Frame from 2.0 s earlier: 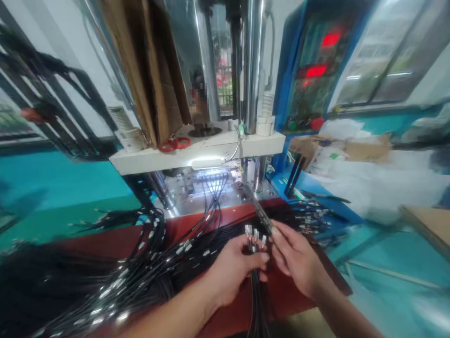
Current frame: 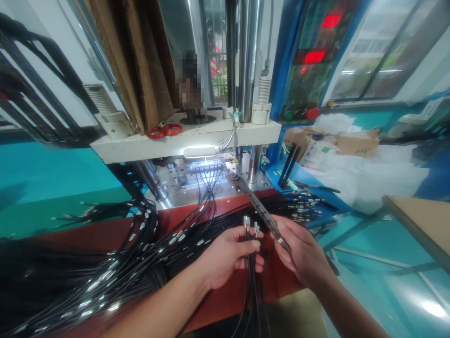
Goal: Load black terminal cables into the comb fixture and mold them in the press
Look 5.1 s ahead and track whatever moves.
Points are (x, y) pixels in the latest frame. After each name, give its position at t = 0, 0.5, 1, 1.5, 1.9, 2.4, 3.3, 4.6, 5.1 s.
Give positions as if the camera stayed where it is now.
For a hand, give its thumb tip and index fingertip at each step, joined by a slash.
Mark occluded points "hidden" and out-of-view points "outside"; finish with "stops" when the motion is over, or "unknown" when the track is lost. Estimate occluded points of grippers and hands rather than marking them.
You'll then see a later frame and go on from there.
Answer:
left hand: (263, 244)/(263, 237) (267, 245)/(262, 235) (263, 234)/(257, 234) (270, 238)/(262, 239) (272, 239)/(266, 242) (268, 239)/(265, 242) (267, 238)/(258, 237) (273, 239)/(269, 244) (272, 237)/(266, 238)

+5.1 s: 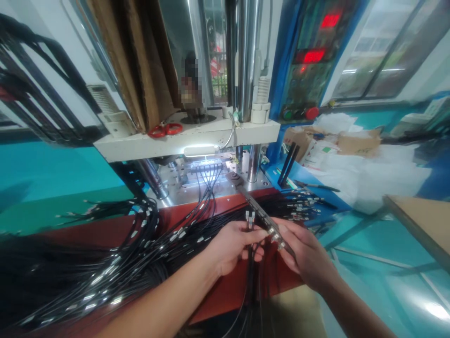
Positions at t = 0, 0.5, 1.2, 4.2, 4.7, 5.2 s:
metal comb fixture bar: (266, 220) (269, 217) (267, 222) (272, 228) stops
left hand: (270, 234)/(264, 235) (260, 223)/(258, 227) (266, 231)/(260, 237) (258, 220)/(252, 226) (253, 225)/(248, 227) (251, 226)/(252, 232)
right hand: (278, 230)/(269, 220) (284, 225)/(271, 221) (281, 243)/(269, 224) (285, 229)/(272, 226) (285, 231)/(272, 228) (285, 235)/(272, 229)

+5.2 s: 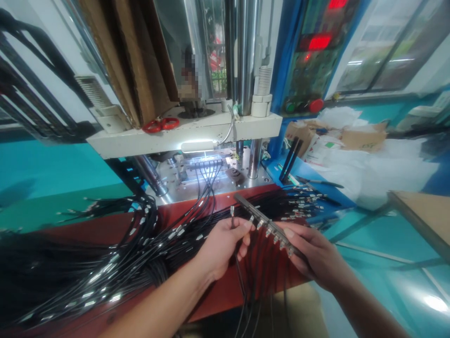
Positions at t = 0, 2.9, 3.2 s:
metal comb fixture bar: (271, 226) hidden (263, 232)
left hand: (251, 224)/(253, 230) (247, 228)/(245, 230) (246, 223)/(243, 233)

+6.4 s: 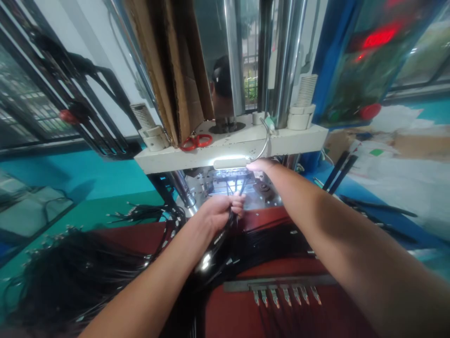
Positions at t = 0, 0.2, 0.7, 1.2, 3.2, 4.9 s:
metal comb fixture bar: (281, 283) (281, 283) (281, 283) (281, 283) (281, 286) (235, 175)
bunch of black terminal cables: (290, 316) (290, 316) (290, 316) (290, 316) (294, 325) (252, 204)
metal comb fixture bar: hidden hidden (228, 197) (222, 219) (225, 217) (225, 217)
bunch of black cables with molded ends: (231, 211) (232, 221) (109, 269) (151, 217) (150, 214) (150, 214)
left hand: (241, 199)/(241, 193) (243, 207)/(245, 207) (87, 238)/(101, 227) (149, 207)/(136, 220) (230, 299)/(234, 296) (219, 181)/(220, 175)

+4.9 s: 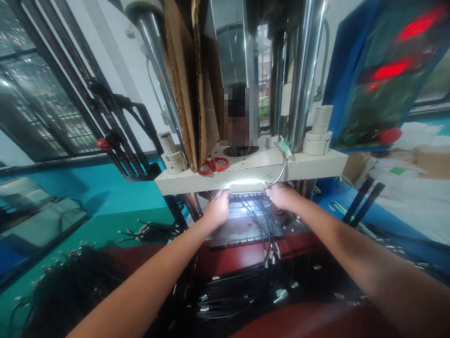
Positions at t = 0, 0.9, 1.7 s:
bunch of black terminal cables: (266, 227) (267, 237) (269, 241)
left hand: (231, 200)/(232, 194) (232, 205)/(240, 199) (233, 207)/(241, 199)
right hand: (261, 193)/(262, 192) (252, 203)/(249, 204) (248, 205)/(247, 207)

